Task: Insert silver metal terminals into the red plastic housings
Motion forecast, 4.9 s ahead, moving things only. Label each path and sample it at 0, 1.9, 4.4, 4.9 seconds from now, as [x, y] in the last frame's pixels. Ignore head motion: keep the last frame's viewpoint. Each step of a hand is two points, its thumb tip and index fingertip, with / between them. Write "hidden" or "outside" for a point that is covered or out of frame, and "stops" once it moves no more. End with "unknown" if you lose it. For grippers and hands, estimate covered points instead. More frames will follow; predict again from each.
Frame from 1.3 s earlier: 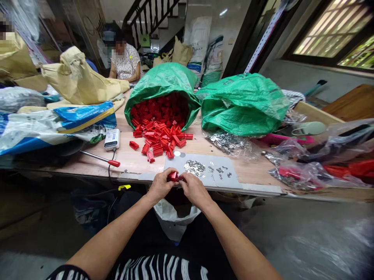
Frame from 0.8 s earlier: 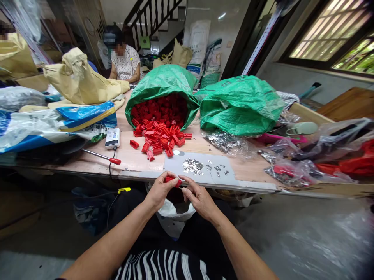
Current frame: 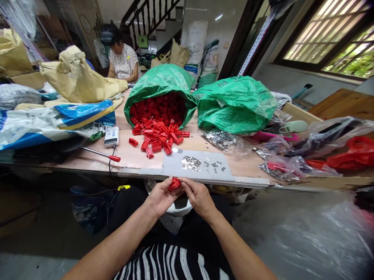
white woven sack: [174, 212] [176, 205] [172, 202] [168, 194]
left hand: [172, 176]/[177, 178] [172, 185]/[169, 182] [145, 181]/[149, 180] unknown
right hand: [183, 184]/[176, 177] [189, 194]/[188, 195] unknown

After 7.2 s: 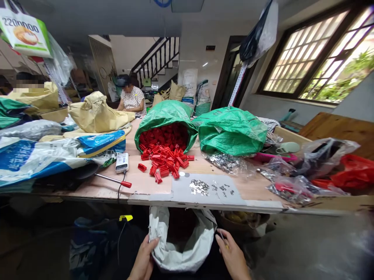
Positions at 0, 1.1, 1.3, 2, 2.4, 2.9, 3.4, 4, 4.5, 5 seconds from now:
red plastic housing: [175, 173] [175, 178] [178, 200] [183, 207] [181, 206] [185, 208] [185, 216] [186, 218] [184, 216] [186, 224]
white woven sack: [181, 241] [186, 234] stops
small yellow-handled screwdriver: [221, 235] [197, 212] [190, 205] [240, 197] [231, 196] [216, 194] [196, 209] [196, 212] [194, 207] [196, 212]
right hand: [215, 232]/[215, 230] [180, 184]/[177, 183] [186, 212]/[180, 209] [241, 198]/[238, 197] [234, 193]/[232, 192] [213, 196]/[213, 197] [193, 208]/[191, 209] [194, 212]/[190, 213] [193, 207]/[190, 210] [190, 215]/[195, 215]

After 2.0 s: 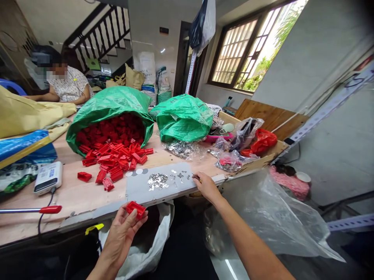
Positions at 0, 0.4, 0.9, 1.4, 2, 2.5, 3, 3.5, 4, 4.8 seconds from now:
red plastic housing: [136, 210] [135, 209] [136, 211] [134, 223] [135, 225] [134, 222] [138, 229] [138, 218] [139, 223] [133, 216]
small yellow-handled screwdriver: [195, 178] [186, 180] [170, 184] [146, 210] [148, 213] [145, 207] [150, 211] [155, 207] [154, 211] hidden
left hand: [137, 210]/[134, 203] [133, 211]/[133, 200] [131, 207]/[140, 201] [130, 214]/[140, 211] [132, 213]/[141, 218] [133, 210]/[141, 205] [138, 213]/[144, 208] [141, 222]/[143, 208] [143, 229]/[144, 215] [133, 217]/[133, 202]
right hand: [195, 179]/[193, 179] [190, 176]/[189, 176] [166, 188]/[168, 188] [143, 211]/[142, 212] [146, 213]/[141, 217] [144, 208]/[142, 212] [142, 218]/[149, 214] [145, 212]/[151, 209] [145, 221]/[152, 213] [162, 187]/[161, 188]

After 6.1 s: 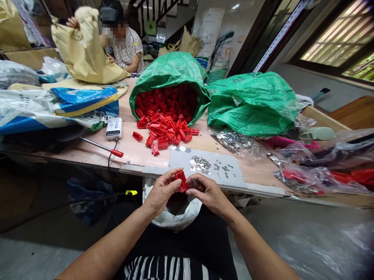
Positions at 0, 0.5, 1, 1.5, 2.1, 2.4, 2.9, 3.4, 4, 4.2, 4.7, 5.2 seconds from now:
red plastic housing: [181, 181] [176, 170] [177, 170] [178, 169] [177, 173] [175, 176] [177, 182] [175, 183] [174, 193] hidden hidden hidden
red plastic housing: [155, 149] [155, 149] [155, 149] [155, 149] [155, 149] [155, 149] [155, 149] [155, 149] [155, 149] [155, 149] [155, 154] [172, 182]
small yellow-handled screwdriver: [193, 187] [192, 175] [187, 176] [186, 177] [185, 178] [188, 181] hidden hidden hidden hidden hidden [187, 182]
left hand: [181, 180]/[183, 169] [181, 176]/[181, 164] [180, 175]/[184, 164] [180, 175]/[184, 164] [181, 178]/[182, 168] [179, 174]/[176, 171] [173, 175]/[177, 176] [171, 176]/[176, 177] [174, 188]/[172, 190] [180, 200]/[178, 189] [169, 186]/[169, 181] [178, 182]/[172, 175]
right hand: [187, 190]/[186, 184] [192, 178]/[187, 172] [188, 177]/[183, 175] [188, 177]/[183, 176] [187, 179]/[183, 175] [190, 183]/[185, 174] [185, 187]/[178, 176] [183, 186]/[177, 178] [176, 172]/[172, 168] [165, 164]/[163, 157] [160, 153]/[161, 152] [191, 180]/[191, 185]

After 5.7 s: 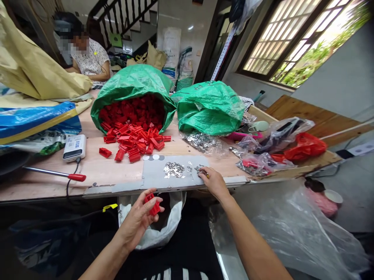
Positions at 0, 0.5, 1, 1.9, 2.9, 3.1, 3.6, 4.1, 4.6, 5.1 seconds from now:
red plastic housing: [152, 205] [150, 198] [148, 199] [153, 203] [151, 199] [147, 198] [147, 200] [147, 196] [147, 193] [151, 194]
small yellow-handled screwdriver: [200, 172] [190, 176] [163, 194] [168, 194] hidden hidden hidden hidden [160, 192] [165, 192]
left hand: [156, 199]/[154, 189] [154, 201]/[151, 190] [153, 203]/[151, 190] [158, 208]/[157, 195] [153, 204]/[148, 192] [149, 201]/[144, 190] [149, 203]/[145, 193] [147, 196]/[145, 186] [146, 192]/[146, 179] [150, 193]/[151, 180]
right hand: [201, 174]/[199, 172] [187, 178]/[186, 178] [160, 196]/[158, 195] [159, 199]/[162, 194] [167, 189]/[168, 187] [178, 175]/[175, 174] [177, 173]/[176, 174] [171, 177]/[171, 178] [156, 197]/[156, 197] [158, 199]/[159, 194]

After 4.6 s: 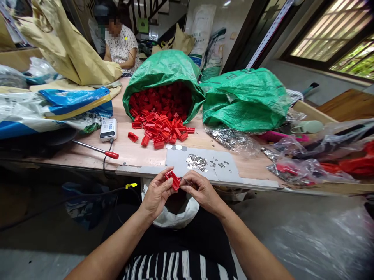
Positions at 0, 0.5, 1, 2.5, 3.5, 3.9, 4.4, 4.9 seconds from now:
red plastic housing: [173, 180] [176, 182] [175, 177] [175, 171] [176, 179] [175, 183] hidden hidden
small yellow-handled screwdriver: [186, 182] [190, 183] [188, 177] [181, 176] hidden hidden hidden hidden
left hand: [172, 179]/[172, 167] [176, 181]/[176, 169] [180, 181]/[178, 166] [179, 175]/[179, 166] [173, 172]/[172, 176] [172, 175]/[175, 177] [179, 191]/[179, 187] [173, 191]/[173, 189]
right hand: [182, 185]/[181, 186] [184, 188]/[183, 183] [189, 177]/[183, 174] [182, 176]/[179, 176] [185, 184]/[179, 172] [185, 183]/[178, 179] [182, 171]/[177, 169] [164, 150]/[162, 140]

